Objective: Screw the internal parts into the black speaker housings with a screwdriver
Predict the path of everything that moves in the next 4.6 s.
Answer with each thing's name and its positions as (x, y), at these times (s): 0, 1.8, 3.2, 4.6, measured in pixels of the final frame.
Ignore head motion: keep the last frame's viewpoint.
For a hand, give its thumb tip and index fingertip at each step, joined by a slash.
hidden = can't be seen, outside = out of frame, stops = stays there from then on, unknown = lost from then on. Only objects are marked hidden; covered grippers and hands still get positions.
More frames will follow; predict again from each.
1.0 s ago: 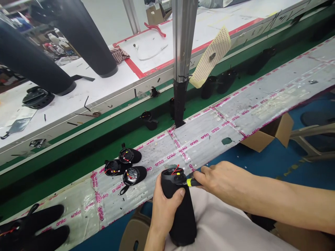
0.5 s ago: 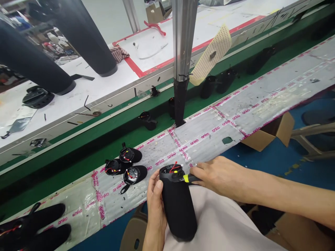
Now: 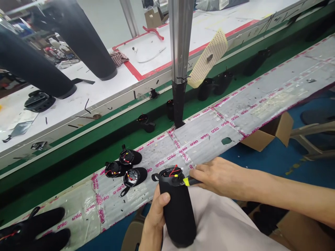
yellow and black utility knife: (189, 181) (193, 182) (183, 182) (175, 183)
black speaker housing with loop strap: (177, 206) (177, 205) (176, 202) (168, 195)
left hand: (168, 194)/(171, 174) (174, 193)/(167, 174) (167, 186)/(162, 172) (166, 183)/(151, 174)
right hand: (195, 184)/(196, 178) (211, 178)/(201, 179) (190, 184)/(187, 182) (185, 186)/(177, 183)

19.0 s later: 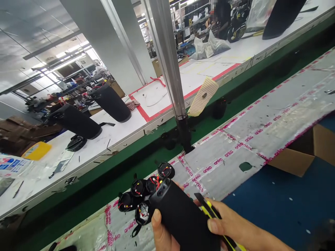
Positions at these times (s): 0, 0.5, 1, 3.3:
yellow and black utility knife: (210, 212) (209, 214) (208, 215) (214, 230)
black speaker housing with wires: (183, 218) (183, 220) (194, 239) (196, 250)
left hand: (156, 209)/(171, 191) (165, 202)/(172, 189) (183, 219)/(184, 196) (189, 235)/(182, 204)

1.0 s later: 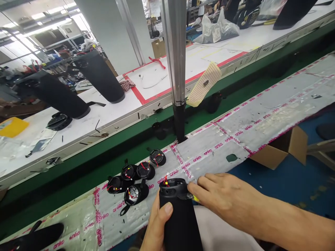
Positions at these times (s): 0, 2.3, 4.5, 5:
yellow and black utility knife: (195, 197) (198, 210) hidden (211, 171)
black speaker housing with wires: (180, 218) (180, 227) (157, 182) (157, 182)
black speaker housing with wires: (160, 130) (160, 130) (138, 134) (145, 138)
left hand: (171, 200)/(173, 180) (176, 215)/(171, 188) (147, 137)/(144, 134) (144, 155)/(139, 156)
right hand: (210, 195)/(194, 194) (213, 206)/(201, 208) unknown

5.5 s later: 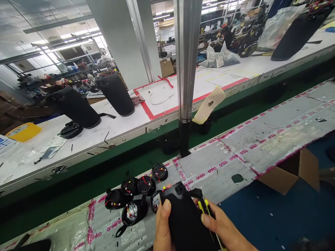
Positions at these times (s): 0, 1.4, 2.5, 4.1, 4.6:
yellow and black utility knife: (206, 211) (206, 226) (209, 229) (214, 234) (213, 232)
black speaker housing with wires: (184, 219) (191, 239) outside stops
left hand: (167, 198)/(172, 183) (189, 226)/(168, 197) (199, 233)/(178, 196) (196, 229)/(179, 197) (195, 228)/(179, 197)
right hand: (204, 215)/(191, 206) (205, 227)/(204, 229) (215, 227)/(212, 227) (224, 232)/(223, 239) (231, 234)/(222, 239)

